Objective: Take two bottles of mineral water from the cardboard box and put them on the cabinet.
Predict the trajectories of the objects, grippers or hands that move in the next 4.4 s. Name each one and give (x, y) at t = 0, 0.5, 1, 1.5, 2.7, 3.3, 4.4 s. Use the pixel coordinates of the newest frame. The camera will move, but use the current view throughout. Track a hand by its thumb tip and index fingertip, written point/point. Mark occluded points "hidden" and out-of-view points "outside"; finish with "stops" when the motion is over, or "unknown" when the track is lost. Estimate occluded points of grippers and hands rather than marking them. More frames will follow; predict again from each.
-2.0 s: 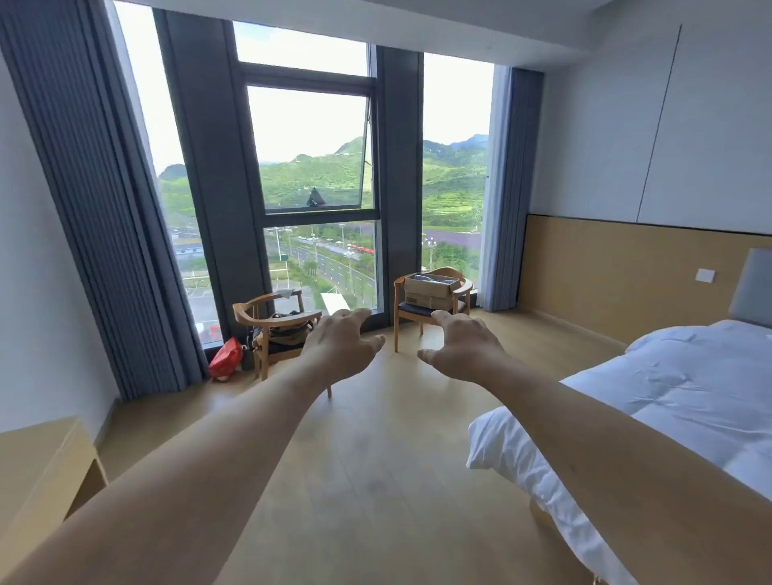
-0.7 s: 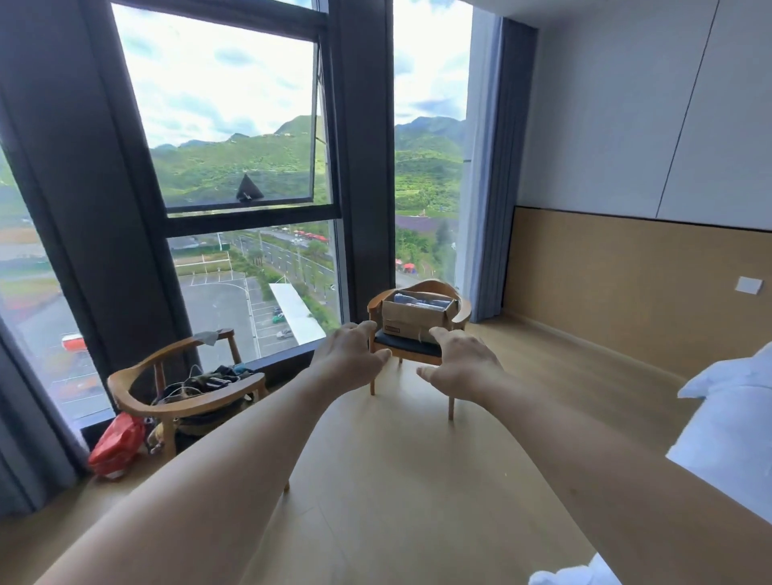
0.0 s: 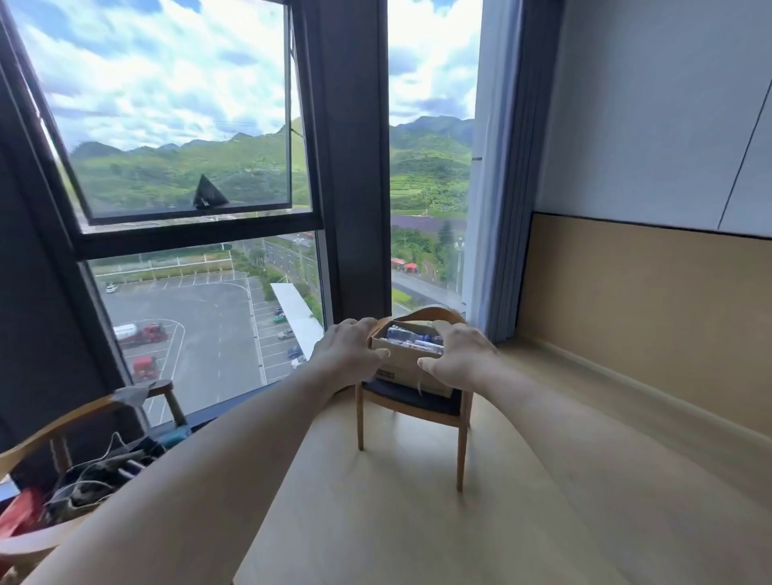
blue-capped clear water bottle: hidden hidden (402, 334) (402, 334) (402, 334) (402, 334) (403, 280)
blue-capped clear water bottle: hidden hidden hidden (444, 344) (444, 344) (444, 345) (424, 283)
left hand: (388, 350)/(377, 323) (378, 302)/(373, 284) (385, 274)/(384, 263) (406, 270)/(405, 263) (407, 340)/(413, 337) (407, 338)/(412, 339) (413, 275)/(409, 280)
right hand: (417, 359)/(431, 329) (392, 307)/(403, 292) (397, 281)/(409, 271) (416, 276)/(422, 273) (431, 343)/(437, 337) (438, 345)/(440, 336) (413, 271)/(417, 280)

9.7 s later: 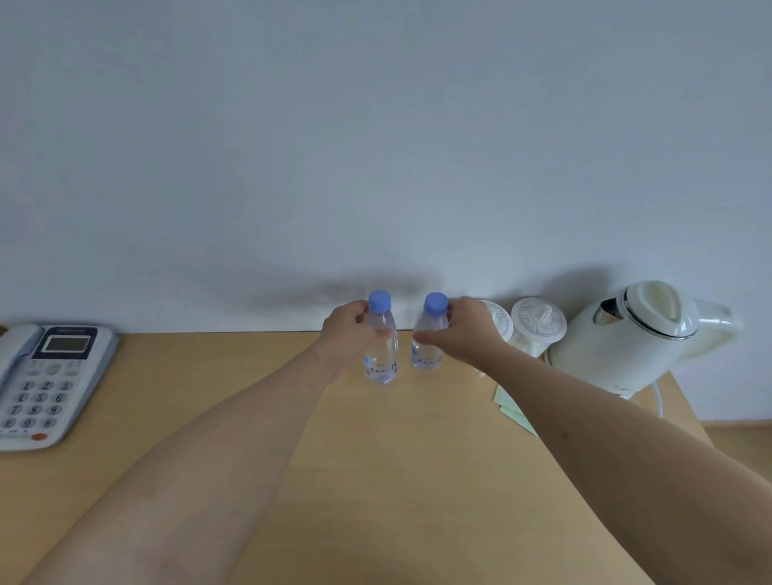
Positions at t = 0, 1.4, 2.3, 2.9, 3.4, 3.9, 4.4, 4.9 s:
blue-capped clear water bottle: (381, 341) (399, 318) hidden hidden hidden hidden hidden hidden
blue-capped clear water bottle: (429, 334) (435, 315) (462, 348) hidden hidden hidden hidden hidden
left hand: (387, 334)/(382, 317) (407, 293)/(392, 264) outside unknown
right hand: (418, 336)/(444, 331) (434, 306)/(445, 277) outside unknown

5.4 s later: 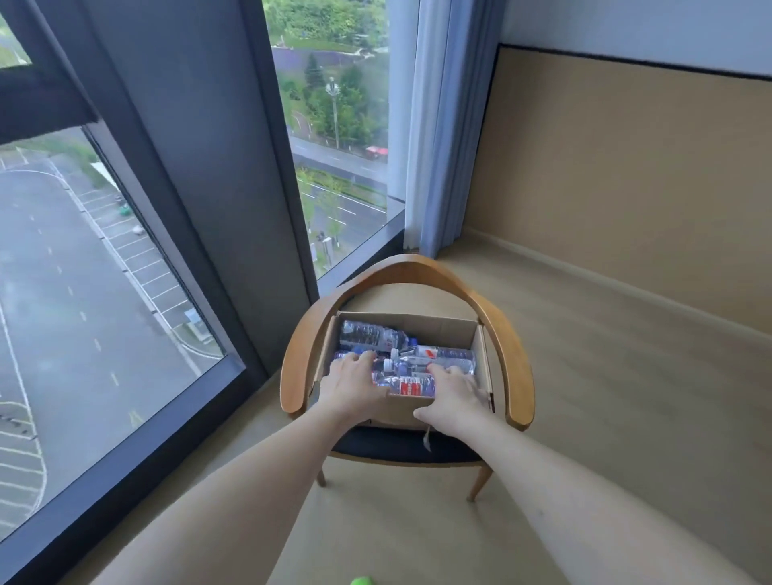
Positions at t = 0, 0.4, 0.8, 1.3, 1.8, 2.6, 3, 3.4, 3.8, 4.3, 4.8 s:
red-capped water bottle with red label: hidden hidden hidden (351, 387) (353, 361) (235, 239) (38, 362) hidden hidden hidden hidden
red-capped water bottle with red label: (408, 386) (408, 386) (408, 386) (412, 387) (415, 363) (309, 242) (173, 307) outside hidden hidden hidden
left hand: (390, 384)/(373, 351) (371, 374)/(366, 353) (367, 379)/(373, 360) (359, 383)/(365, 378) (364, 370)/(359, 355) (260, 205)/(239, 225) (62, 301)/(37, 335) unknown
right hand: (413, 408)/(428, 366) (394, 391)/(404, 362) (387, 407)/(388, 378) (389, 416)/(393, 386) (387, 376)/(400, 351) (269, 218)/(281, 225) (94, 317)/(107, 308) unknown

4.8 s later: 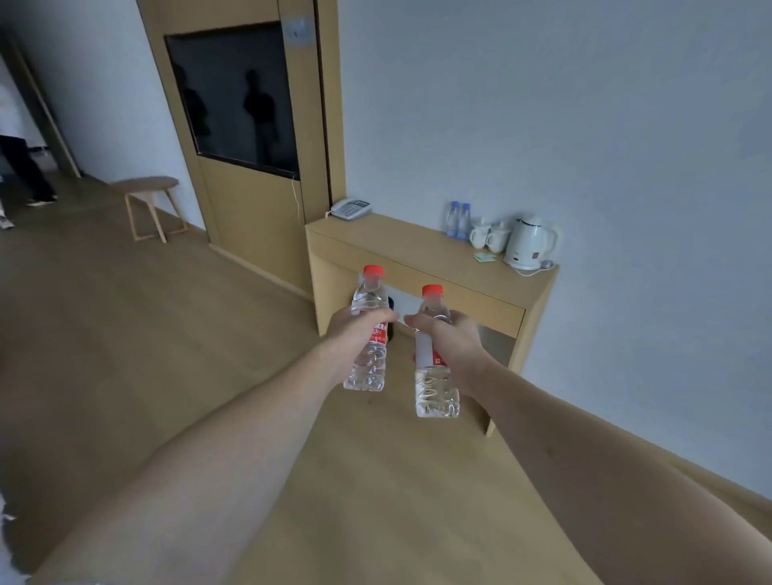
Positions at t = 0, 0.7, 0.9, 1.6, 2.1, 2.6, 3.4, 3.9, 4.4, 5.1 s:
red-capped water bottle with red label: (369, 330) (341, 232) (344, 217) (390, 196) (408, 196) (413, 203) (425, 210) stops
red-capped water bottle with red label: (435, 353) (373, 248) (377, 236) (415, 202) (427, 203) (428, 209) (435, 207) stops
left hand: (399, 309)/(377, 314) (358, 223)/(351, 226) (360, 209)/(353, 212) (401, 192)/(396, 196) (419, 188)/(414, 200) (422, 198)/(419, 205) (429, 209)/(428, 208) (433, 210)/(431, 206) (435, 193)/(437, 189) (478, 202)/(492, 193)
right hand: (403, 320)/(418, 320) (357, 231)/(367, 237) (363, 220)/(375, 225) (407, 193)/(411, 198) (425, 187)/(429, 200) (433, 197)/(431, 205) (436, 204)/(439, 203) (439, 204)/(446, 205) (441, 194)/(451, 193) (480, 211)/(496, 208)

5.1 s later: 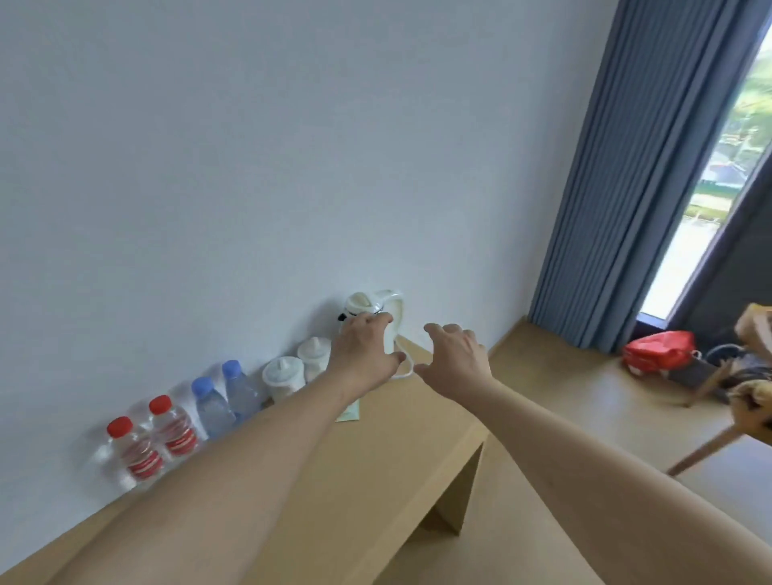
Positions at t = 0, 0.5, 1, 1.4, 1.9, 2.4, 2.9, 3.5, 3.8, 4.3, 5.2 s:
left hand: (404, 353)/(388, 317) outside outside outside outside outside outside outside outside outside outside
right hand: (418, 362)/(427, 334) outside outside outside outside unknown

